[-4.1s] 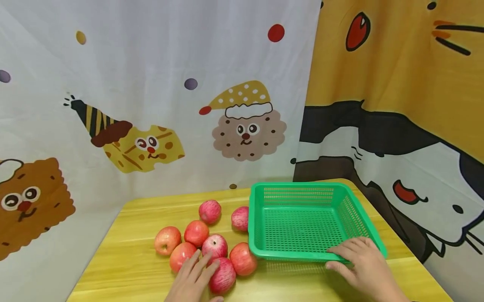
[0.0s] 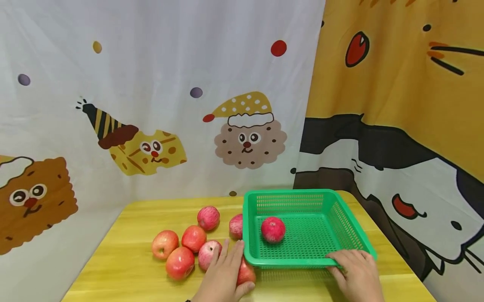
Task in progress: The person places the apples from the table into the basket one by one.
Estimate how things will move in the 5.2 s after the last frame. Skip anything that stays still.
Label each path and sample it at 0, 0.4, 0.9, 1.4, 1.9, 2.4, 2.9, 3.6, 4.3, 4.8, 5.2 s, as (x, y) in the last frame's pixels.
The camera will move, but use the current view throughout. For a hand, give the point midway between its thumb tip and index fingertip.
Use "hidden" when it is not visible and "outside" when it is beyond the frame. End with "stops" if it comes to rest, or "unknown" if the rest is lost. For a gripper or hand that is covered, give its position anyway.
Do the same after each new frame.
red-yellow apple: (244, 273) (243, 273) (248, 279) (251, 285) (251, 286) (251, 287) (246, 286) (237, 267) (257, 235) (269, 229) (271, 233)
left hand: (249, 266) (245, 272) (256, 284) (258, 288) (263, 290) (263, 291) (254, 288) (244, 268) (264, 234) (276, 231) (277, 234)
right hand: (330, 264) (325, 263) (327, 264) (327, 264) (329, 264) (329, 264) (330, 264) (327, 262) (339, 264) stops

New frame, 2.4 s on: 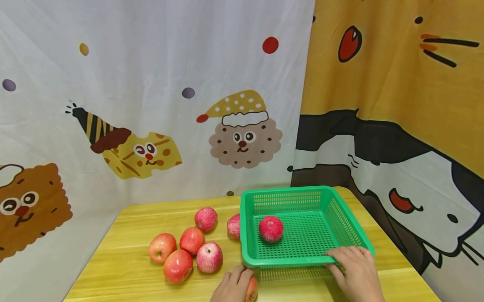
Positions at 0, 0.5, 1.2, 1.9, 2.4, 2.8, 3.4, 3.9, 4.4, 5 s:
red-yellow apple: (249, 289) (244, 288) (233, 270) (254, 236) (266, 229) (268, 233) stops
left hand: (262, 291) (253, 289) (242, 269) (262, 234) (273, 230) (275, 233) (273, 240) stops
right hand: (328, 262) (328, 262) (326, 260) (338, 261) stops

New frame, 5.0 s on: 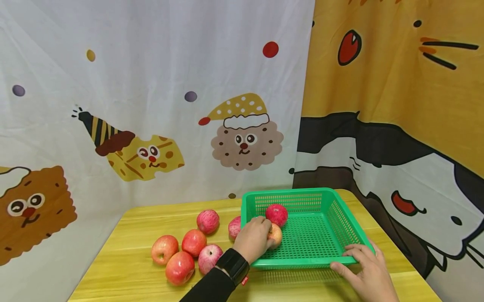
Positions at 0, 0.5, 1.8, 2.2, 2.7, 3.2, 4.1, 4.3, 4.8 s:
pinkish red apple: (236, 227) (236, 227) (237, 228) (238, 231) (238, 238) (231, 210) (263, 218) (263, 218) (263, 214)
left hand: (274, 238) (274, 238) (243, 231) (243, 231) (243, 243) (236, 213) (268, 217) stops

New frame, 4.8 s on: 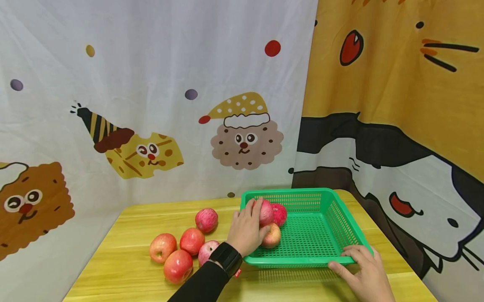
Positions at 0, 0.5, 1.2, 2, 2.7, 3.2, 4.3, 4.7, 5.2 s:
pale pink apple: (209, 253) (209, 253) (209, 253) (210, 259) (211, 262) (217, 274) (261, 239) (266, 242) (268, 246)
left hand: (268, 213) (267, 217) (267, 222) (238, 239) (225, 265) (228, 275) (272, 239) (275, 238) (270, 241)

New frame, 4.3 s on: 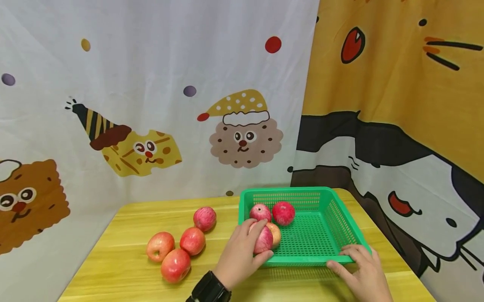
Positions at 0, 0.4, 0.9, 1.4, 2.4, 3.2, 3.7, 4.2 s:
pale pink apple: (261, 239) (265, 242) (267, 246) (267, 248) (262, 244) stops
glossy red apple: (175, 265) (175, 265) (175, 265) (175, 265) (175, 265) (175, 265) (175, 271) (175, 277)
left hand: (271, 238) (274, 238) (269, 241) (270, 242) (265, 242) (217, 256) (200, 256) (185, 275)

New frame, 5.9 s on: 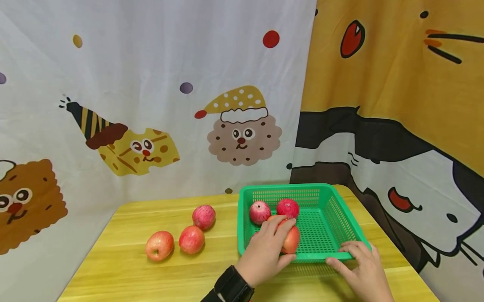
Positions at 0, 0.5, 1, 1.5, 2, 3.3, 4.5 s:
glossy red apple: (287, 238) (319, 218) stops
orange-red apple: (160, 246) (160, 246) (160, 246) (160, 246) (160, 246) (147, 246) (175, 261)
left hand: (298, 241) (300, 246) (299, 246) (296, 245) (257, 231) (180, 250) (184, 262)

